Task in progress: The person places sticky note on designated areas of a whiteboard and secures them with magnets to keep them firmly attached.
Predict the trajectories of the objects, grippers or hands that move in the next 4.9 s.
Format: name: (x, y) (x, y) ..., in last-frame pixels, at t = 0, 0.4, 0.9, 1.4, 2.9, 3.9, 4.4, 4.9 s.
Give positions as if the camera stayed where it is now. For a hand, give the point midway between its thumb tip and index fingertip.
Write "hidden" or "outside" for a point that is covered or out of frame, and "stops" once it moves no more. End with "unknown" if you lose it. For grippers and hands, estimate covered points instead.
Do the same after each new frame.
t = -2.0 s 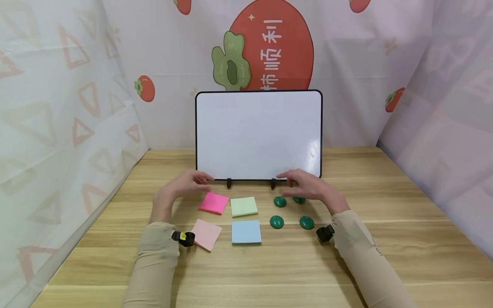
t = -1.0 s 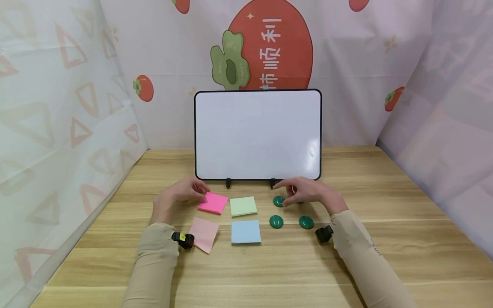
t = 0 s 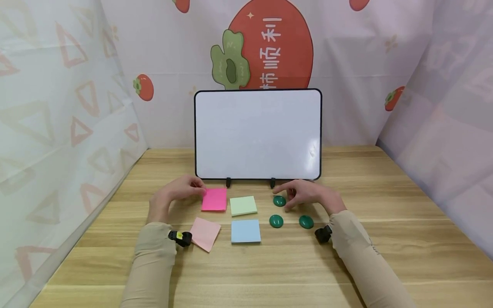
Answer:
hot pink sticky note pad: (214, 199) (217, 193) (218, 189) (218, 189) (219, 150) (218, 144) stops
round green magnet: (279, 201) (279, 201) (280, 203) (279, 202) (277, 201) (270, 193) (256, 177) (244, 161)
left hand: (204, 194) (203, 187) (204, 184) (205, 182) (207, 142) (207, 135) stops
right hand: (279, 203) (279, 203) (280, 205) (280, 204) (278, 202) (272, 195) (257, 179) (245, 163)

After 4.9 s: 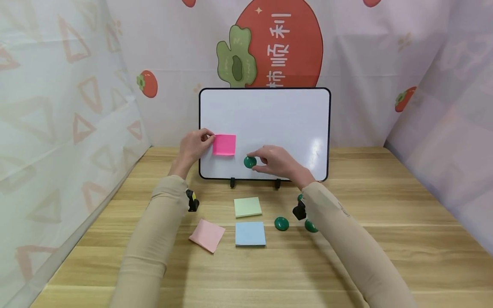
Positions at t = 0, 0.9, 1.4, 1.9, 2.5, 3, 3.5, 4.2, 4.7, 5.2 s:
round green magnet: (250, 162) (227, 141) (224, 135) stops
left hand: (213, 137) (213, 136) (214, 136) (212, 137) (212, 136) (210, 143) (207, 154) (208, 166) (207, 172) (203, 188)
right hand: (251, 164) (226, 142) (223, 135) (222, 135) (223, 136) (231, 142) (238, 155) (248, 166) (254, 177) (265, 186)

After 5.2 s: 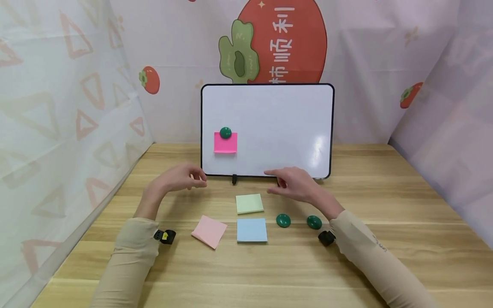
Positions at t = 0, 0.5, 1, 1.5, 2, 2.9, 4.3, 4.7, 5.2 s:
pale pink sticky note pad: (209, 232) (209, 232) (209, 232) (209, 232) (209, 229) (211, 227) (218, 211) (222, 202) (226, 191)
left hand: (205, 185) (204, 208) (203, 217) (203, 221) (200, 218) (203, 221) (205, 209) (209, 202) (215, 192)
right hand: (266, 183) (270, 189) (273, 200) (278, 208) (282, 216) (282, 222) (282, 221) (281, 216) (280, 215)

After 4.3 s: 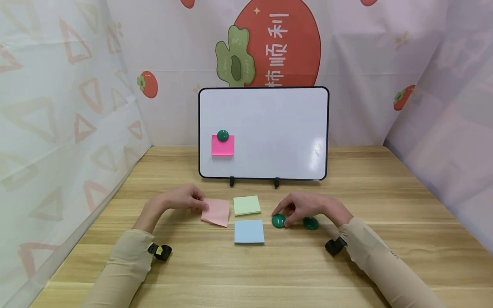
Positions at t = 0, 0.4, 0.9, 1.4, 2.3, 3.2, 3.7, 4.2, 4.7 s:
pale pink sticky note pad: (216, 212) (220, 203) (223, 193) (234, 174) (246, 148) stops
round green magnet: (279, 221) (277, 216) (276, 213) (275, 212) (275, 212) (275, 208) (270, 194) (261, 168) (257, 152)
left hand: (203, 210) (207, 203) (212, 193) (222, 175) (236, 148) (238, 143) stops
right hand: (279, 222) (278, 217) (276, 215) (276, 214) (276, 215) (276, 210) (271, 197) (262, 170) (258, 154)

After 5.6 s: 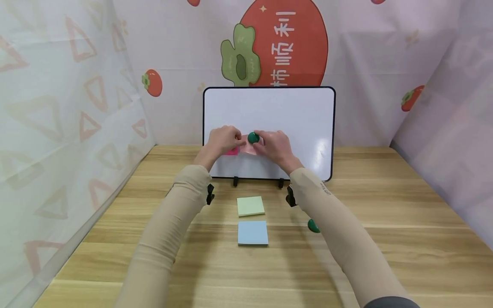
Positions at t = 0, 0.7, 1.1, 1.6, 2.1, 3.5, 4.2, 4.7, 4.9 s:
left hand: (242, 143) (242, 144) (241, 145) (241, 141) (238, 148) (239, 176) (242, 191) (243, 200) (243, 203)
right hand: (254, 137) (255, 137) (254, 138) (259, 141) (264, 149) (280, 168) (284, 176) (292, 183) (295, 185)

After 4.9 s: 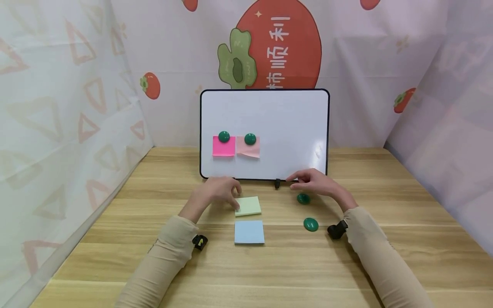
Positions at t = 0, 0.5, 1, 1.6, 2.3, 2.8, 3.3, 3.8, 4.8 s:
light green sticky note pad: (247, 206) (247, 206) (246, 206) (248, 205) (251, 204) (253, 198) (257, 191) (258, 187) (266, 163)
left hand: (240, 203) (237, 206) (234, 208) (234, 208) (238, 206) (240, 201) (243, 194) (244, 189) (255, 164)
right hand: (290, 185) (298, 195) (301, 199) (302, 200) (304, 200) (304, 199) (302, 198) (300, 197) (299, 194)

